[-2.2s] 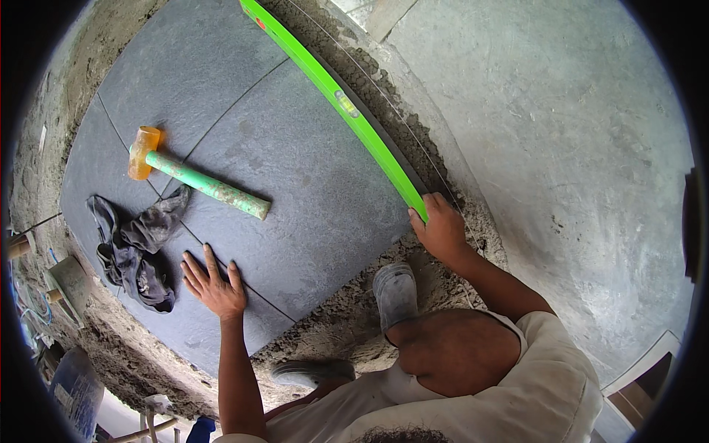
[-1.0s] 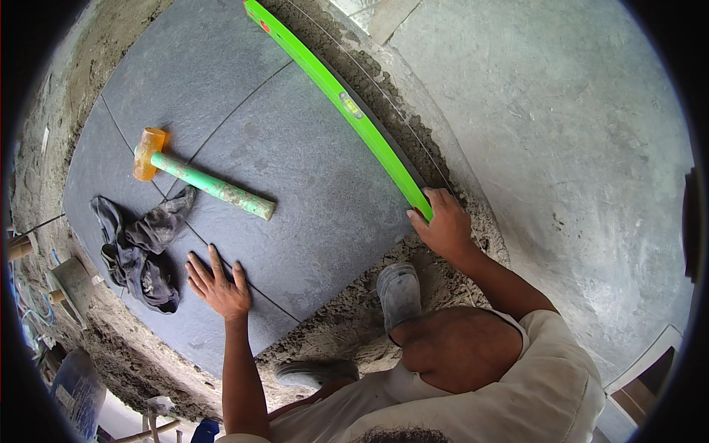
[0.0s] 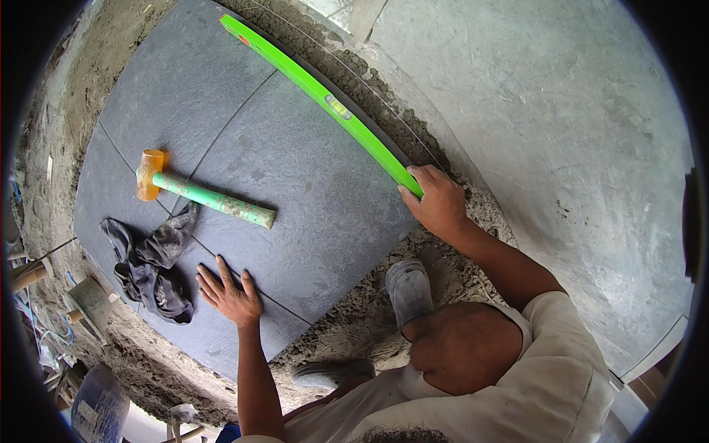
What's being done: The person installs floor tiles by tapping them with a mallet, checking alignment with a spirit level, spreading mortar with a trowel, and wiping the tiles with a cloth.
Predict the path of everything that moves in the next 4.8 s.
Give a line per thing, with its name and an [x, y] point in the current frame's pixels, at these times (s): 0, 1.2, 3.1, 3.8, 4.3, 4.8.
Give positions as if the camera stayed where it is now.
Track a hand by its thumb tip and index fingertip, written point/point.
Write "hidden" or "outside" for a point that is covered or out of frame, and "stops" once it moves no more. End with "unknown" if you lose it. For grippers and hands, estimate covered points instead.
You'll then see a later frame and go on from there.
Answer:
green spirit level: [337, 107] [335, 111] [380, 131] [372, 140] stops
left hand: [243, 271]/[216, 258] [245, 275]/[217, 261] [249, 261]/[224, 246] [244, 263]/[219, 249] [243, 267]/[218, 252] unknown
right hand: [404, 189]/[411, 170] [400, 181]/[412, 154] [406, 170]/[421, 145] [398, 176]/[415, 148] [393, 182]/[409, 155] [394, 186]/[406, 162]

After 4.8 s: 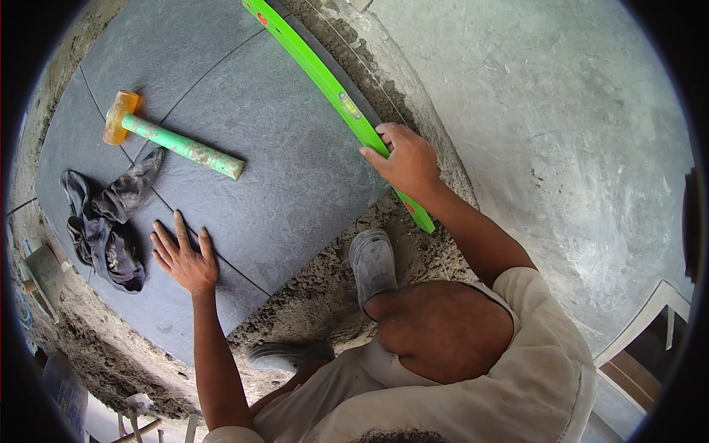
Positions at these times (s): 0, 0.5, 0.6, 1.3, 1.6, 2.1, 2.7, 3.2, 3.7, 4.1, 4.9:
green spirit level: [348, 106] [348, 105] [348, 105] [347, 104] [340, 98] [316, 65] [267, 10] [265, 12] [268, 13] [265, 18] [264, 10]
right hand: [367, 151]/[381, 131] [374, 150]/[381, 130] [374, 149]/[381, 130] [374, 147]/[383, 130] [370, 141]/[378, 123] [348, 106]/[357, 92] [320, 62]/[341, 38] [354, 71]/[368, 54] [350, 70]/[360, 63] [347, 78]/[360, 68] [338, 86]/[358, 66]

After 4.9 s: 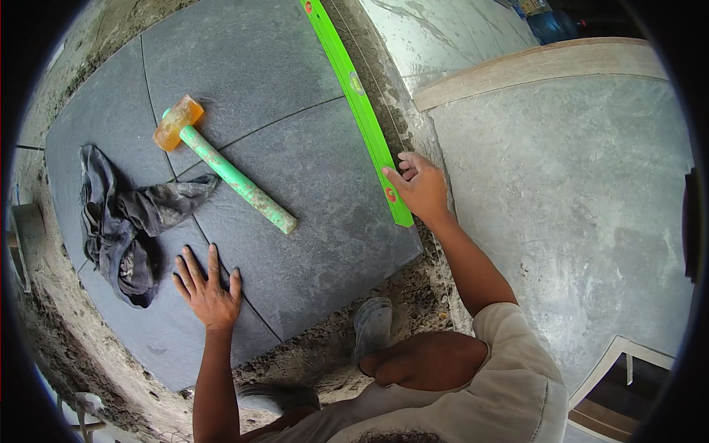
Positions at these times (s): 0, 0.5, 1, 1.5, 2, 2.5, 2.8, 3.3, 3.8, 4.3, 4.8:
green spirit level: [352, 84] [358, 82] [362, 80] [360, 81] [369, 78] [336, 127] [244, 136] [95, 284] [99, 297] [93, 278] [95, 278]
right hand: [386, 172]/[403, 156] [385, 172]/[401, 156] [383, 171]/[397, 153] [377, 173]/[391, 155] [379, 157]/[407, 128] [366, 205]/[371, 193] [320, 234]/[316, 208] [153, 325]/[139, 298] [164, 349]/[152, 315] [212, 297]/[203, 271] [214, 300]/[205, 274]

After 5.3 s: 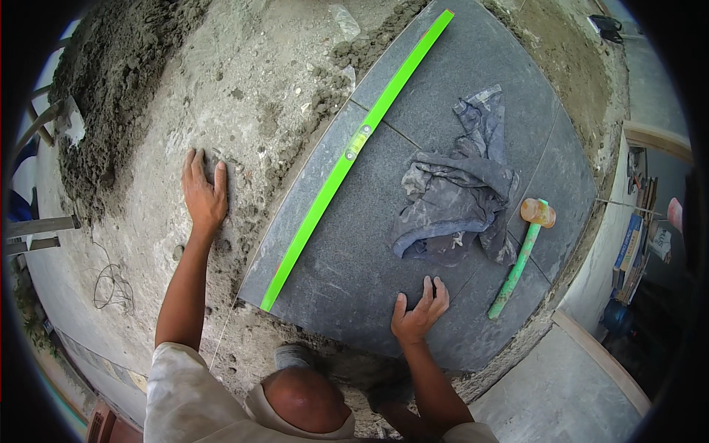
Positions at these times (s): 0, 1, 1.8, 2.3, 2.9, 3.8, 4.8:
green spirit level: [358, 142] [358, 142] [358, 142] [358, 142] [358, 142] [359, 120] [358, 119]
left hand: [220, 164]/[199, 149] [222, 168]/[199, 152] [222, 168]/[199, 153] [222, 168]/[199, 153] [222, 166]/[199, 151] [295, 251]/[269, 227] [282, 259]/[270, 255]
right hand: [402, 294]/[429, 278] [270, 312]/[295, 281] [268, 309]/[294, 278] [268, 306]/[294, 277] [268, 299]/[294, 273] [405, 214]/[451, 192] [405, 215]/[454, 198]

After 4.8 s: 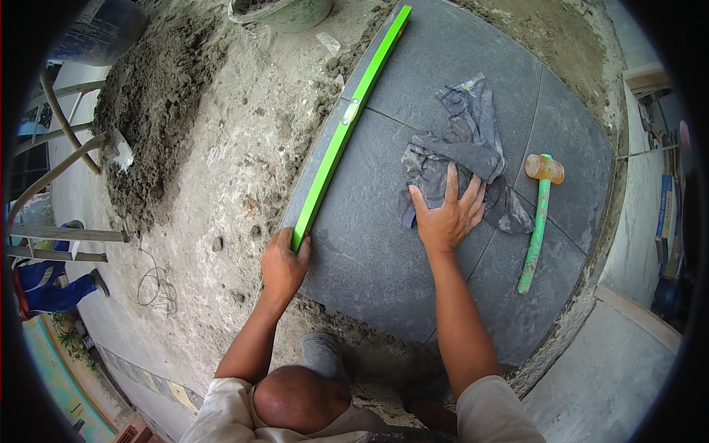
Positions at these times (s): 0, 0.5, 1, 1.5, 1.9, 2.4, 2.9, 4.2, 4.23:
green spirit level: [351, 112] [352, 113] [353, 113] [351, 113] [346, 111] [340, 110] [339, 109] [335, 232] [342, 229]
left hand: [304, 239]/[294, 236] [306, 239]/[296, 236] [305, 238]/[296, 238] [304, 238]/[294, 239] [300, 236]/[290, 237] [294, 231]/[283, 233] [292, 232]/[282, 232] [277, 336]/[273, 333] [284, 333]/[279, 330]

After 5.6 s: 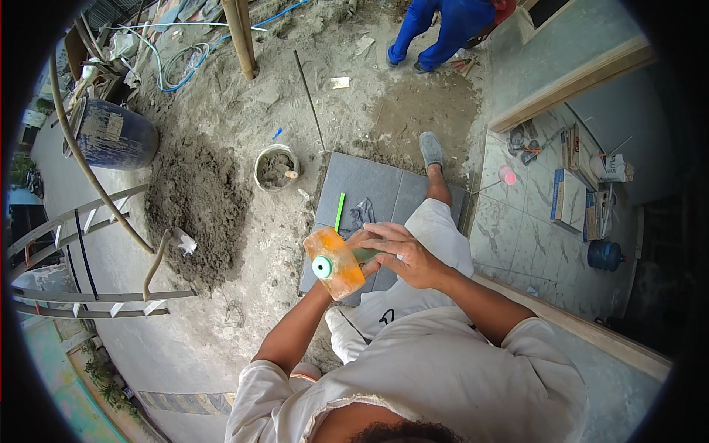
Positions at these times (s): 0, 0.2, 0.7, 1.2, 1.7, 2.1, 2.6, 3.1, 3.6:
mallet with orange head and green handle: [349, 258] [352, 218] [403, 100] [364, 119] [357, 126] [356, 126] [355, 126] [358, 125] [357, 120]
left hand: [380, 261]/[381, 246] [374, 191]/[364, 182] [394, 116]/[382, 107] [343, 171]/[326, 178] stops
right hand: [378, 257]/[364, 236] [421, 120]/[385, 136] [408, 70]/[397, 62] [363, 106]/[363, 106] [355, 113]/[356, 112] [354, 113]/[354, 111] [352, 115]/[352, 112] [354, 112]/[354, 110] [355, 108]/[354, 107]

